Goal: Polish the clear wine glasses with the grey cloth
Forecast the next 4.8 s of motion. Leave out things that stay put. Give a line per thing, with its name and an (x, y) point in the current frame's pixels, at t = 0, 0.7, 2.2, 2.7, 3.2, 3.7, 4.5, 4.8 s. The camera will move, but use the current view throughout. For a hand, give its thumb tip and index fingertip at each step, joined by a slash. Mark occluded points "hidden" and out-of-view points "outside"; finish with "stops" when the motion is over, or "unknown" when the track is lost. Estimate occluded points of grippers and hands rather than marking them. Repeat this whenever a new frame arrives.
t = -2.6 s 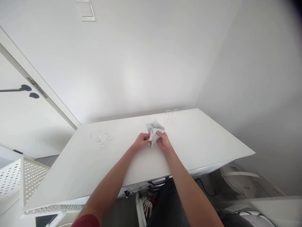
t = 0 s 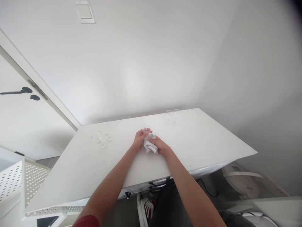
grey cloth: hidden (148, 143) (154, 134) (156, 137) (151, 140) (155, 139) (149, 140) (156, 138)
clear wine glass: (147, 134) (147, 133) (145, 129) (146, 128) (146, 130) (145, 129) (148, 130) (157, 128)
left hand: (148, 133)/(150, 131) (148, 132)/(150, 129) (147, 132)/(142, 125) (146, 131)/(143, 124) (147, 132)/(146, 125) (146, 131)/(143, 124) (145, 130)/(142, 123) (139, 127)/(143, 128)

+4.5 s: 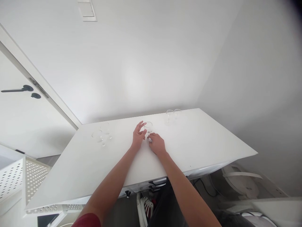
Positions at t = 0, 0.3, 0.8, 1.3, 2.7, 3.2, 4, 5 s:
grey cloth: (150, 139) (157, 137) (176, 140) (176, 140) (171, 134) (166, 131) (119, 147) (148, 135)
clear wine glass: (149, 129) (157, 127) (179, 120) (182, 119) stops
clear wine glass: (99, 139) (99, 139) (99, 139) (99, 139) (99, 139) (99, 139) (99, 139) (138, 124)
left hand: (146, 129)/(143, 122) (140, 126)/(144, 127) (143, 129)/(144, 133) (143, 128)/(145, 133) (144, 128)/(144, 135) (145, 129)/(145, 135) (135, 126)/(134, 134) (142, 127)/(142, 126)
right hand: (152, 142)/(147, 139) (158, 140)/(154, 137) (177, 134)/(176, 129) (177, 134)/(176, 129) (173, 135)/(171, 131) (168, 133)/(166, 130) (120, 149)/(112, 137) (145, 125)/(146, 126)

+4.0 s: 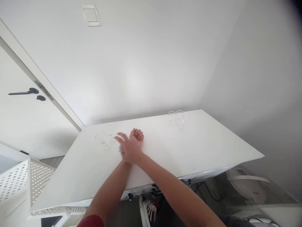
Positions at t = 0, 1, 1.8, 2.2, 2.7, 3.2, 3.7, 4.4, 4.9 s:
grey cloth: (121, 149) (151, 138) (161, 138) (161, 139) (150, 137) (149, 139) (158, 132) (153, 134) (153, 134)
clear wine glass: (102, 140) (141, 126) (139, 130) (139, 131) (142, 131) (141, 131) (147, 131) (149, 132) (149, 133)
left hand: (137, 128)/(136, 136) (144, 129)/(144, 128) (139, 127)/(144, 125) (140, 127)/(143, 125) (138, 127)/(146, 130) (137, 127)/(144, 129) (145, 129)/(148, 131) (148, 130)/(151, 131) (149, 132)/(152, 129)
right hand: (122, 152)/(115, 139) (148, 127)/(149, 128) (168, 128)/(161, 124) (162, 130)/(162, 129) (155, 136)/(153, 131) (152, 140)/(151, 133) (166, 129)/(167, 135) (155, 138)/(156, 124) (154, 140)/(153, 127)

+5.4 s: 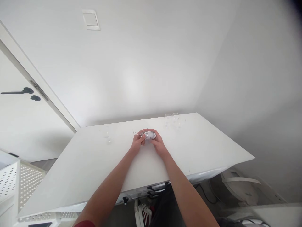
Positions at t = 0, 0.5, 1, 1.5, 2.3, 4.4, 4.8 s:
grey cloth: (150, 136) (150, 135) (154, 133) (148, 136) (157, 133) hidden (153, 141)
clear wine glass: (146, 134) (146, 135) (146, 136) (146, 135) (149, 145) (151, 141) (153, 137)
left hand: (145, 134)/(148, 131) (146, 135)/(148, 130) (144, 133)/(148, 135) (146, 134)/(148, 132) (151, 141)/(154, 145) (153, 140)/(152, 147) (153, 144)/(149, 145)
right hand: (150, 141)/(150, 131) (151, 139)/(151, 129) (160, 131)/(159, 129) (147, 141)/(148, 130) (159, 134)/(159, 132) unknown

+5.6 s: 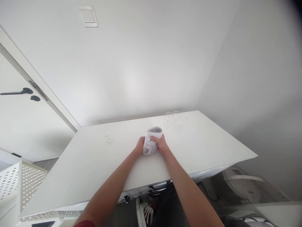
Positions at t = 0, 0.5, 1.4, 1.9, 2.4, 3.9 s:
clear wine glass: (153, 136) (154, 132) (144, 131) (145, 130) (147, 132) (149, 134)
left hand: (152, 144)/(148, 145) (147, 134)/(148, 132) (143, 130)/(145, 128) (142, 130)/(143, 126) (145, 131)/(147, 129) (153, 139)/(150, 130)
right hand: (151, 137)/(152, 133) (153, 132)/(151, 132) (152, 135)/(152, 136) (157, 129)/(149, 132) unknown

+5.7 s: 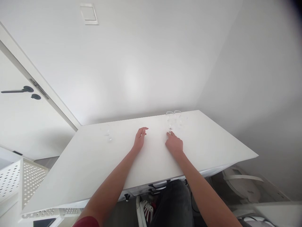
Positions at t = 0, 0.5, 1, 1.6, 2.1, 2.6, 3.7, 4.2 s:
left hand: (144, 130)/(148, 130) (144, 130)/(149, 135) (144, 130)/(149, 135) (144, 130)/(149, 135) (144, 130)/(150, 136) (145, 130)/(150, 136) (141, 128)/(139, 137) (138, 127)/(137, 135)
right hand: (171, 141)/(167, 133) (172, 138)/(169, 131) (172, 137)/(169, 131) (172, 137)/(170, 130) (172, 137)/(169, 131) (172, 136)/(171, 131) (167, 135)/(164, 134) (111, 136)/(105, 125)

